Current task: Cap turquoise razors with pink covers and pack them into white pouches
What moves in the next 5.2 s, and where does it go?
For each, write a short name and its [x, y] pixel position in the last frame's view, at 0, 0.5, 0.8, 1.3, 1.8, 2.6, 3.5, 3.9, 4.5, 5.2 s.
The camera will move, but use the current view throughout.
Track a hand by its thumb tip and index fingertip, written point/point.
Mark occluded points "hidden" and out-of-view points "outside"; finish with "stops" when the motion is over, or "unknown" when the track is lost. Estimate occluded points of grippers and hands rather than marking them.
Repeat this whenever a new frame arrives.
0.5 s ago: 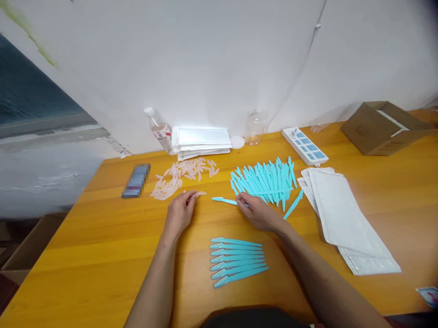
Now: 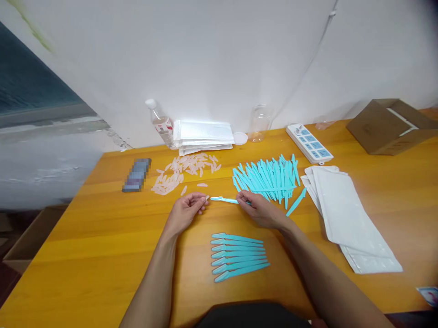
turquoise razor: [229, 200] [229, 203] [229, 212] [241, 235] [238, 235] [238, 235] [238, 235] [234, 232] [238, 235] [238, 235]
turquoise razor: hidden hidden hidden hidden [233, 192] [228, 204] [235, 229] [234, 227] [240, 230] [240, 230]
pink razor cover: [207, 198] [206, 202] [216, 211] hidden hidden hidden hidden hidden hidden hidden
pink razor cover: [203, 185] [203, 185] [203, 185] [203, 185] [203, 187] [205, 200] [220, 229] hidden hidden hidden
pink razor cover: [184, 190] [184, 190] [184, 190] [184, 190] [184, 190] [184, 190] [184, 190] [184, 190] [186, 192] [194, 197]
left hand: [206, 198]/[207, 196] [207, 203]/[208, 202] [219, 212]/[221, 211] [224, 230]/[230, 232] [203, 188]/[205, 187] [206, 200]/[207, 204] [223, 234]/[225, 225] [221, 239]/[221, 226] [186, 197]/[186, 194] [196, 199]/[197, 199]
right hand: [239, 200]/[241, 207] [239, 202]/[241, 208] [237, 212]/[239, 219] [240, 202]/[243, 202] [243, 197]/[242, 201] [237, 204]/[240, 210] [244, 238]/[247, 232] [242, 236]/[241, 229] [246, 198]/[248, 195] [246, 192]/[246, 195]

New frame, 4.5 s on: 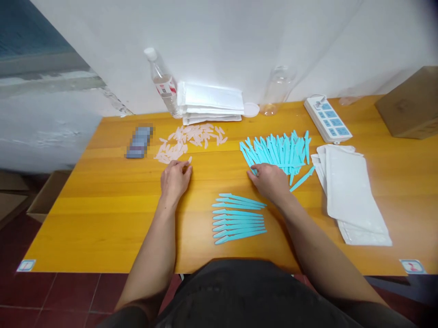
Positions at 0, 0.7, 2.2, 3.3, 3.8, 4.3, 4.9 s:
turquoise razor: hidden [247, 159] [231, 171] [244, 195] [241, 197] stops
pink razor cover: [190, 161] [198, 167] [208, 168] hidden hidden hidden hidden
white pouch: [350, 189] [350, 189] [350, 189] [350, 189] hidden hidden [264, 180]
left hand: [190, 167]/[189, 164] [200, 169]/[200, 169] [206, 172]/[207, 174] [228, 192]/[234, 190] [219, 179]/[222, 175] [220, 181]/[223, 176] [252, 167]/[252, 162]
right hand: [251, 171]/[252, 169] [251, 166]/[250, 169] [246, 169]/[247, 176] [261, 162]/[261, 166] unknown

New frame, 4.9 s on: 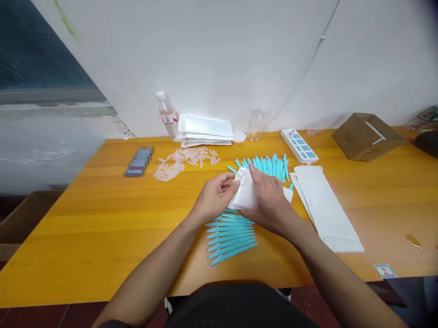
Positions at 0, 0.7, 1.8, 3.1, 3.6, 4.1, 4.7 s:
turquoise razor: [231, 220] [231, 220] [231, 220] hidden [225, 220] [201, 213] hidden
turquoise razor: [231, 211] hidden [215, 203] hidden hidden hidden hidden
white pouch: [250, 192] [254, 201] [253, 205] [245, 207] [248, 201] [256, 212] [248, 199]
left hand: [240, 182]/[241, 179] [245, 192]/[242, 185] [192, 207]/[191, 206] [215, 213]/[218, 214] [216, 219]/[216, 218] [166, 214]/[167, 211] [208, 225]/[213, 218]
right hand: [246, 204]/[250, 167] [245, 207]/[250, 173] [249, 214]/[243, 177] [241, 220]/[233, 181] [244, 216]/[238, 175] [253, 225]/[254, 180] [245, 215]/[240, 171]

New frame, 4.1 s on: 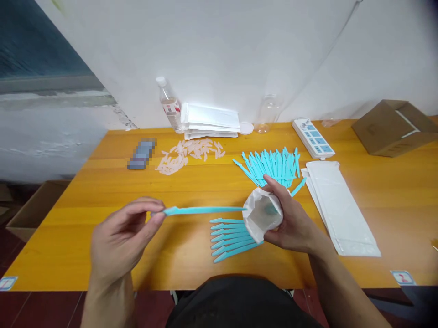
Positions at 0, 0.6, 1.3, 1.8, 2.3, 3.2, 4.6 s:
turquoise razor: [231, 221] [231, 221] [221, 198] hidden hidden hidden hidden
turquoise razor: [232, 227] [232, 227] [232, 227] [232, 227] [220, 218] hidden hidden
turquoise razor: [233, 231] [233, 231] [233, 231] [233, 231] [233, 231] [233, 231] [228, 203]
white pouch: [267, 214] [257, 198] [254, 203] [253, 202] [255, 202] stops
left hand: [167, 212]/[167, 209] [212, 221]/[217, 214] [195, 202]/[198, 196] [215, 226]/[218, 220] [206, 220]/[207, 221] [217, 220]/[219, 217] [200, 210]/[207, 207]
right hand: [261, 225]/[264, 176] [252, 213]/[248, 166] [245, 213]/[239, 172] [244, 212]/[240, 169] [247, 212]/[243, 170] stops

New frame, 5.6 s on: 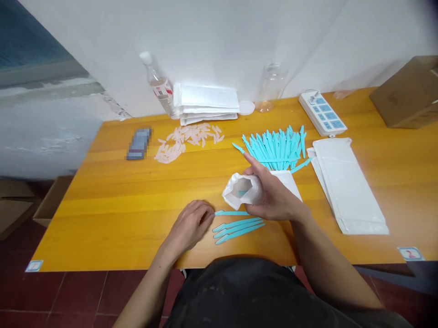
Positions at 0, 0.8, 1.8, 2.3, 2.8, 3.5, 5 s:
turquoise razor: [233, 213] [228, 195] hidden hidden hidden hidden hidden
turquoise razor: [237, 223] [237, 223] [198, 197] hidden hidden hidden hidden
turquoise razor: [238, 228] [238, 228] [238, 228] [239, 228] [208, 205] hidden hidden
turquoise razor: [240, 233] [240, 233] [240, 233] [240, 233] [240, 233] [240, 233] [209, 191]
left hand: [213, 215]/[215, 216] [206, 207]/[213, 203] [168, 212]/[168, 209] [219, 230]/[221, 224] [200, 218]/[202, 215] [197, 193]/[200, 191] [181, 202]/[189, 199]
right hand: [248, 204]/[245, 155] [249, 206]/[245, 156] [250, 205]/[244, 157] [248, 208]/[238, 162] [249, 205]/[240, 160] [248, 204]/[241, 159] [252, 201]/[247, 156]

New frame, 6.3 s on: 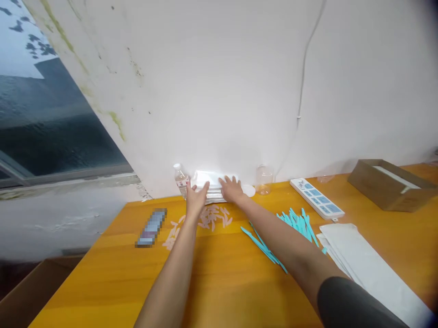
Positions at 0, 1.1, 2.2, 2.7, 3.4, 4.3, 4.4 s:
turquoise razor: hidden [256, 234] [249, 283] [250, 275] stops
pink razor cover: hidden hidden hidden [238, 312] [217, 265] [228, 270] [232, 273]
right hand: [224, 187]/[220, 176] [259, 240]/[258, 240] [253, 282]/[249, 283] [254, 277]/[250, 279] [256, 272]/[252, 275] stops

